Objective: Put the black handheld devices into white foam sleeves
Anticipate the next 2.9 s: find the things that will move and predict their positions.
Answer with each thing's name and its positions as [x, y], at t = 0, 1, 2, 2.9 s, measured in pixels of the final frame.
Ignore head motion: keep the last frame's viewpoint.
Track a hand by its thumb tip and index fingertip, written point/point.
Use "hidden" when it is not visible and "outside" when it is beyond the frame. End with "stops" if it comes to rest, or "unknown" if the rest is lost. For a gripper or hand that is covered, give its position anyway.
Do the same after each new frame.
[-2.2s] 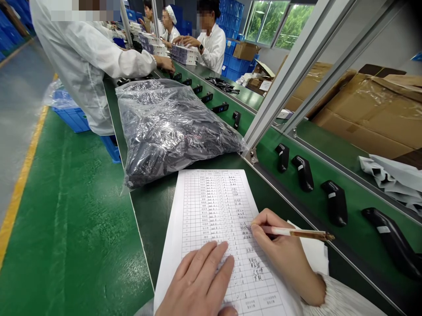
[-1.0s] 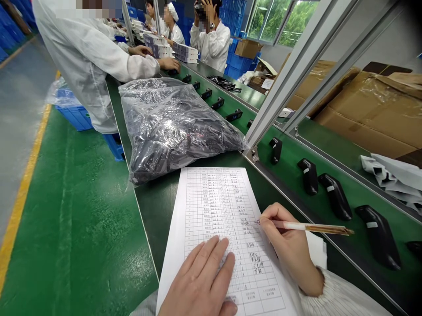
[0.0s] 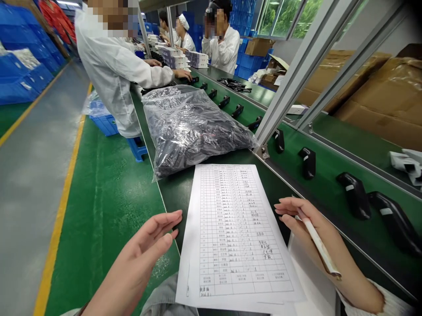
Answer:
printed paper form: [236, 233] [236, 233] [236, 232] [251, 236]
white and amber pen: [318, 241] [315, 239] [312, 238] [395, 251]
left hand: [170, 228]/[178, 215] [178, 223]/[187, 218] [210, 217]/[200, 192] [233, 252]/[209, 177]
right hand: [281, 213]/[282, 205] [282, 212]/[279, 204] [281, 212]/[278, 204] [335, 214]/[309, 193]

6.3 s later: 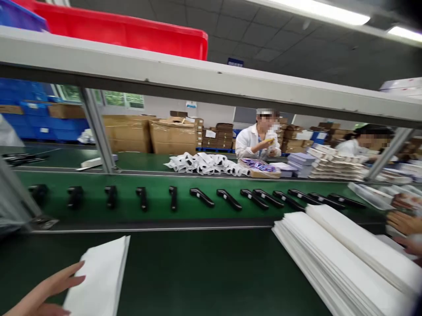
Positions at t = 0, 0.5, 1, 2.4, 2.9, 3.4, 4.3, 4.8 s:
black handheld device: [229, 199] [229, 199] [203, 192] [80, 236] hidden hidden hidden hidden
black handheld device: [202, 197] [202, 197] [202, 197] [202, 197] [202, 197] [205, 188] [122, 220] hidden
white foam sleeve: [99, 279] [99, 279] [78, 297] [48, 274] [216, 178] [241, 187] stops
white foam sleeve: hidden hidden hidden hidden [91, 275] [79, 290] [69, 294] [113, 233]

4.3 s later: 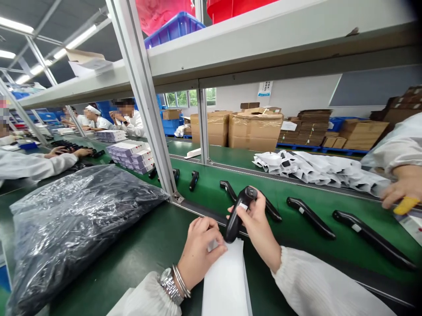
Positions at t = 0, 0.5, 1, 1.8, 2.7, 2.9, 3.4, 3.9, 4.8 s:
black handheld device: [369, 235] [369, 235] [390, 224] [238, 216] hidden hidden hidden hidden hidden
black handheld device: [270, 207] [270, 207] [270, 207] [270, 207] [332, 215] [329, 203] [234, 226] hidden hidden
black handheld device: [228, 189] [228, 189] [228, 189] [228, 189] [228, 189] [228, 189] [228, 189] [228, 189] [245, 215]
white foam sleeve: [226, 281] [266, 241] outside hidden hidden hidden hidden hidden hidden
white foam sleeve: hidden hidden hidden [226, 272] [410, 246] stops
white foam sleeve: hidden hidden hidden hidden [224, 261] [225, 271] [229, 277] [343, 223] hidden
white foam sleeve: hidden hidden hidden hidden hidden hidden hidden [230, 273] [224, 282]
right hand: [240, 203]/[250, 190] [255, 214]/[249, 223] [399, 228]/[388, 216] [238, 211]/[246, 195] [341, 220]/[340, 209] [322, 202]/[334, 189] [235, 225]/[235, 210] [325, 196]/[323, 205] [242, 210]/[255, 191]

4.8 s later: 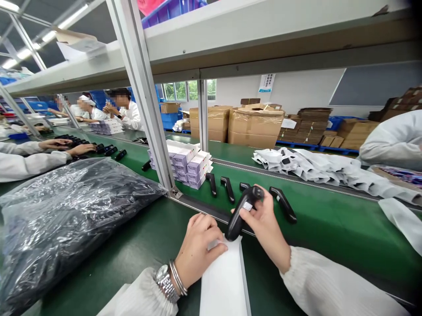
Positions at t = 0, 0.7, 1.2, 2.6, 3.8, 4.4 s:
black handheld device: [284, 204] [284, 204] [291, 193] hidden hidden hidden
black handheld device: [245, 187] [245, 187] [245, 187] [245, 187] [259, 209] hidden
white foam sleeve: [223, 281] [313, 197] [366, 202] stops
white foam sleeve: hidden [225, 273] [223, 279] [231, 271] outside outside
white foam sleeve: hidden hidden hidden hidden [226, 278] [255, 268]
left hand: [224, 244]/[222, 246] [215, 237]/[211, 234] [219, 230]/[219, 237] [224, 240]/[222, 247] [224, 243]/[220, 247] [221, 230]/[216, 238]
right hand: [242, 207]/[255, 188] [307, 195]/[306, 198] [286, 196]/[299, 180] unknown

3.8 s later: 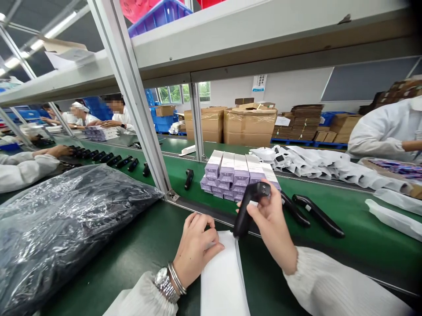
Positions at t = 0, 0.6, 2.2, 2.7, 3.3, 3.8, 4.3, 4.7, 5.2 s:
black handheld device: [318, 214] [318, 214] hidden [241, 210] [223, 221] [220, 226] hidden hidden hidden
black handheld device: [189, 178] [189, 178] [189, 178] [189, 178] [189, 178] [189, 178] [189, 178] [189, 178] [277, 193]
white foam sleeve: [223, 276] [247, 264] hidden hidden hidden hidden hidden hidden hidden
white foam sleeve: hidden hidden [207, 287] [208, 283] [204, 287] [209, 291] [209, 287] [237, 237] [250, 198]
left hand: [220, 242]/[215, 247] [216, 230]/[211, 238] [211, 231]/[210, 240] [213, 231]/[214, 237] [224, 245]/[217, 249] [221, 242]/[219, 249] [212, 229]/[211, 240] [208, 227]/[204, 233] [212, 231]/[209, 245]
right hand: [250, 202]/[262, 181] [246, 236]/[240, 253] unknown

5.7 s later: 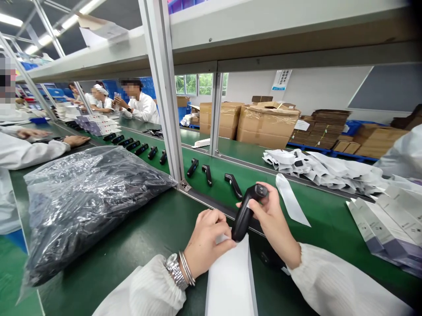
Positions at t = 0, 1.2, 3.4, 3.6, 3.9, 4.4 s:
black handheld device: [272, 262] [272, 262] hidden [251, 222] [278, 212] [258, 219]
white foam sleeve: [229, 279] [421, 238] stops
white foam sleeve: hidden [229, 277] hidden [249, 263] [238, 279] [243, 284]
left hand: [233, 243]/[230, 243] [225, 240]/[219, 232] unknown
right hand: [249, 198]/[256, 185] [285, 238]/[274, 215] unknown

